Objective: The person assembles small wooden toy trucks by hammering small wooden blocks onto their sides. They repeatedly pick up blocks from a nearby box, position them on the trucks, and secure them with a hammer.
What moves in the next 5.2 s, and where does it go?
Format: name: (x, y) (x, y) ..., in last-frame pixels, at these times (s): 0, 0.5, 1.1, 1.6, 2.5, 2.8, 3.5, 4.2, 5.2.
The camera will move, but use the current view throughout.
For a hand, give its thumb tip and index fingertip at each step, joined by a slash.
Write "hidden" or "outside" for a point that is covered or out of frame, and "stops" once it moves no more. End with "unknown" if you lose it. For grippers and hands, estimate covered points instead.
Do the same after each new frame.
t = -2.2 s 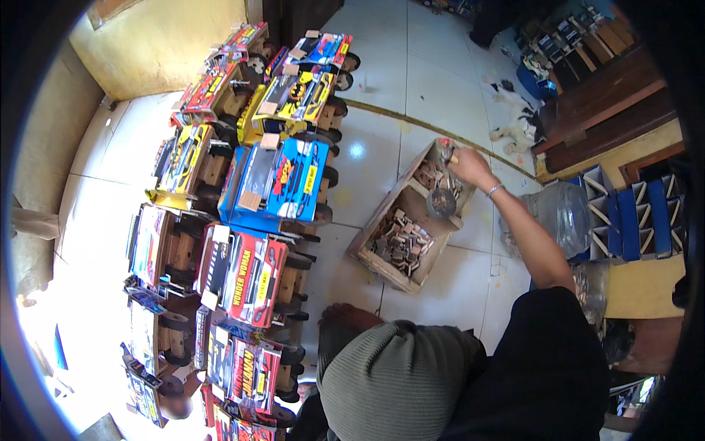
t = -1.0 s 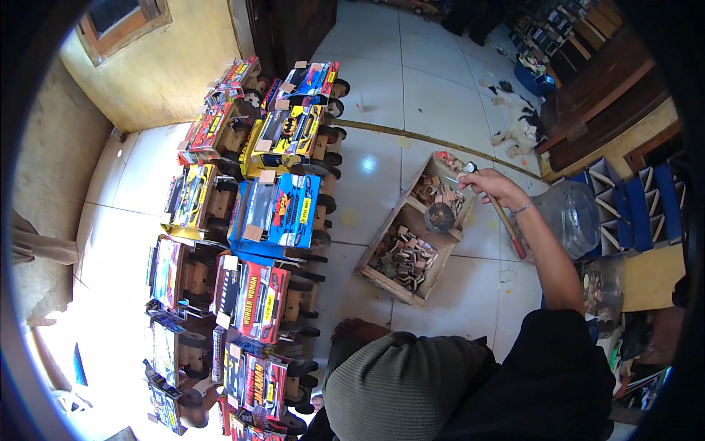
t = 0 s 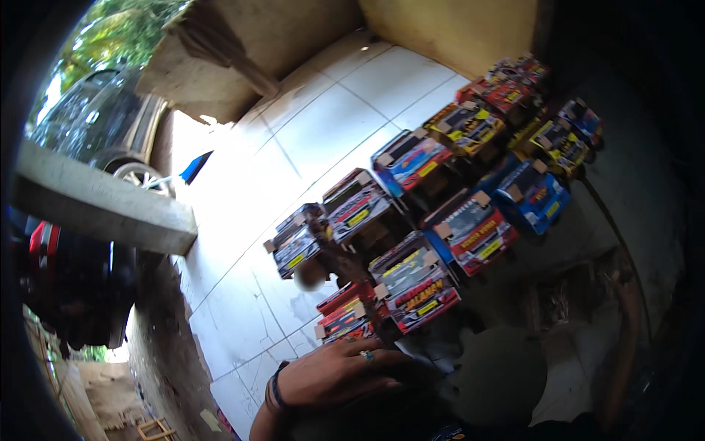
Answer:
hammer with wooden handle: (630, 293) (629, 294) (612, 318) (610, 318) (607, 279) (606, 281) (605, 283) (561, 302) (563, 303)
small square wooden block: (612, 260) (617, 269) (609, 270) (605, 273) hidden hidden hidden hidden hidden
left hand: (391, 385)/(405, 354) (373, 378)/(385, 353) (361, 357)/(374, 340) (363, 353)/(375, 333) (360, 352)/(371, 335) (359, 351)/(371, 332) (356, 351)/(369, 333) (358, 354)/(371, 333) (361, 362)/(377, 338)
right hand: (615, 279)/(617, 277) (618, 276)/(620, 263) (608, 277)/(606, 282) (606, 280)/(601, 284) (599, 271)/(605, 276) (599, 271)/(604, 278) (591, 273)/(598, 284) (557, 299)/(561, 301) (557, 301)/(563, 295)

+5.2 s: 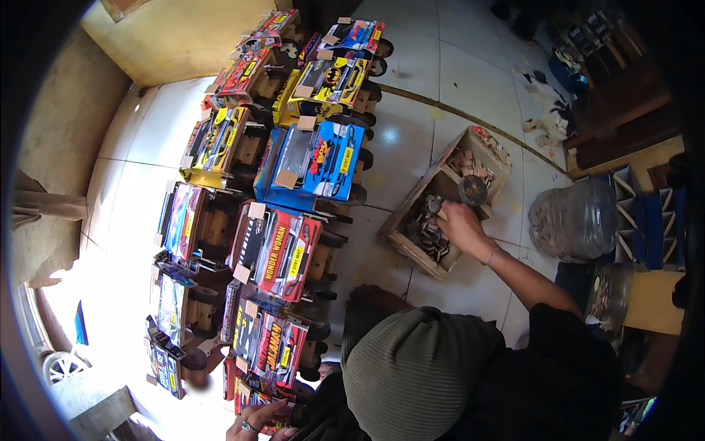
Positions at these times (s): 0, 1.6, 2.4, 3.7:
hammer with wooden handle: (446, 217) (495, 242) (285, 236) (234, 350)
small wooden mirror piece: hidden (449, 217) (188, 304) (96, 328)
left hand: (288, 426)/(281, 401) (291, 429)/(283, 403) (212, 347)/(151, 248) (115, 388)/(77, 359)
right hand: (438, 220)/(440, 211) (449, 215)/(455, 227) (172, 301)/(180, 246) (114, 311)/(107, 262)

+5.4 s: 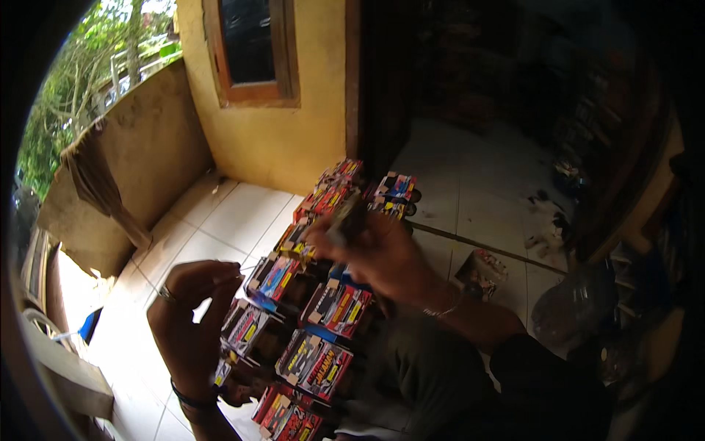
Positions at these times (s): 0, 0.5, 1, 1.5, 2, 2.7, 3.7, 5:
hammer with wooden handle: (358, 243) (447, 250) (415, 221) (382, 228) (306, 281) (276, 302) (268, 306) (267, 314)
small wooden mirror piece: (241, 272) (212, 321) (225, 331) (230, 338) (231, 333) hidden hidden hidden
left hand: (236, 282)/(224, 266) (215, 328)/(213, 313) (226, 334)/(225, 325) (230, 343)/(229, 332) (230, 347)/(233, 330) stops
right hand: (322, 240)/(311, 234) (430, 162)/(403, 165) (428, 267)/(398, 244) (392, 266)/(376, 244) (322, 305)/(313, 284) (302, 314)/(285, 294) (297, 317)/(267, 298) (302, 322)/(265, 306)

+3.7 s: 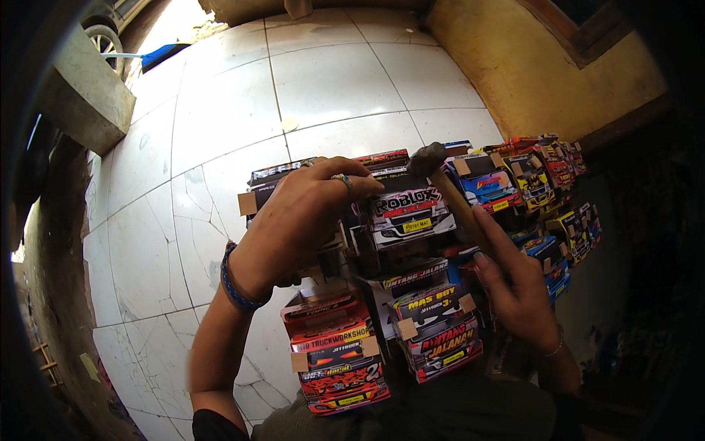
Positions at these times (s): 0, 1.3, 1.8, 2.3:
hammer with wooden handle: (463, 215) (450, 219) (556, 203) (584, 358)
left hand: (337, 207)/(378, 187) (340, 209)/(378, 188) (350, 201)/(372, 188) (342, 166)/(367, 153)
right hand: (481, 263)/(477, 209) (475, 269)/(468, 215) (541, 255)/(565, 206) (567, 310)/(580, 292)

